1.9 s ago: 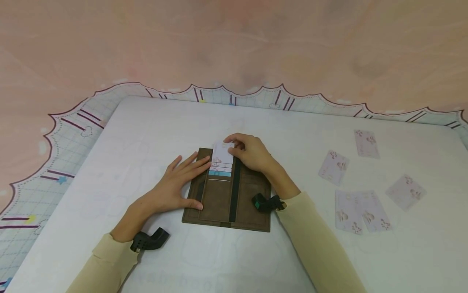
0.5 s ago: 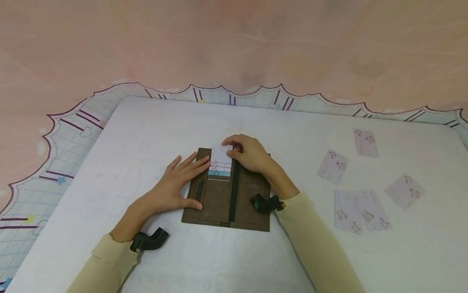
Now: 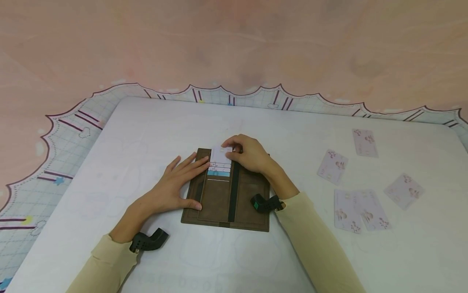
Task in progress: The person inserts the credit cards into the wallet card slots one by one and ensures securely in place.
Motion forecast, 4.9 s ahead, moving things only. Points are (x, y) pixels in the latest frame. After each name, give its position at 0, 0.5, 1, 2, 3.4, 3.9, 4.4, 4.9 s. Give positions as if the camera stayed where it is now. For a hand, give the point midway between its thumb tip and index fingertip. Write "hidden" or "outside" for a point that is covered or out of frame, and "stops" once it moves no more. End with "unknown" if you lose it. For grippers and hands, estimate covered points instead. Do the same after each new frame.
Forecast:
right hand: (220, 150) (220, 151) (220, 152) (220, 154) (219, 159) (218, 160) (212, 161) (211, 160)

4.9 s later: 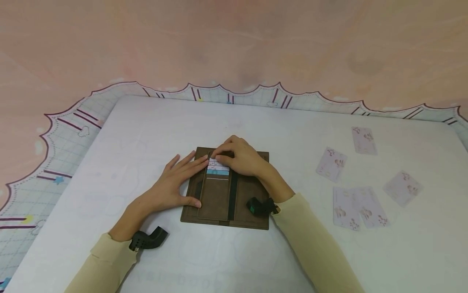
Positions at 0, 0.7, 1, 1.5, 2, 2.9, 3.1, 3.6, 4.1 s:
right hand: (210, 158) (226, 144) (282, 130) (330, 152) (330, 164) (326, 159) (327, 156) (331, 149) (329, 147)

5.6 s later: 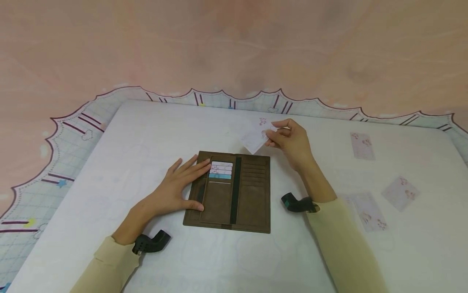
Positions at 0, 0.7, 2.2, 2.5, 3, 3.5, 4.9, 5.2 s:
pale lilac printed card: (258, 135) (233, 141) (226, 149) (225, 149) (224, 151) (223, 152) (223, 156) (222, 157)
right hand: (265, 129) (240, 136) (229, 142) (227, 143) (225, 145) (224, 147) (223, 154) (222, 154)

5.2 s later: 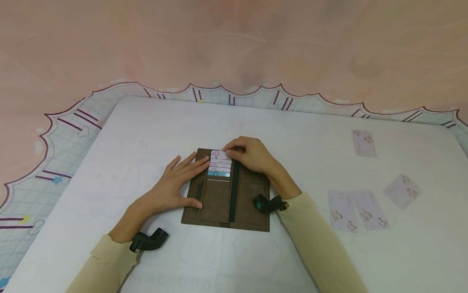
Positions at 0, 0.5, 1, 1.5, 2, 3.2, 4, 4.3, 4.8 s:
pale lilac printed card: (341, 211) (341, 211) (341, 211) (341, 211) hidden (344, 209) (346, 203) (345, 203) (343, 188)
right hand: (221, 151) (220, 154) (218, 156) (230, 149) (274, 149) (332, 206) (334, 196) (337, 190) (344, 170)

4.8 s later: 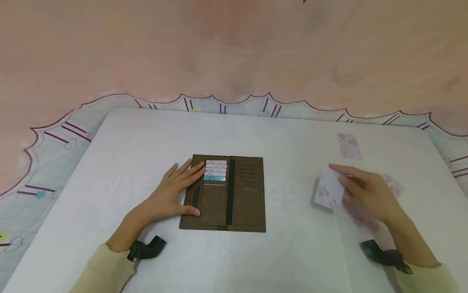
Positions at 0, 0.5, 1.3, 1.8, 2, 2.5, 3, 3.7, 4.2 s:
pale lilac printed card: (330, 190) (290, 173) (254, 161) (253, 163) (252, 164) (250, 170) (249, 173) (249, 180) (249, 182)
right hand: (330, 173) (292, 157) (257, 148) (257, 150) (256, 151) (251, 159) (248, 165) (246, 175) (245, 179)

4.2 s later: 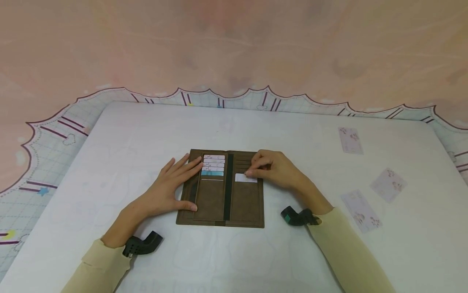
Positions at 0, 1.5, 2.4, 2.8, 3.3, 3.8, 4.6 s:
right hand: (243, 175) (243, 180) (243, 181) (244, 181) (263, 158) (329, 179) (351, 202)

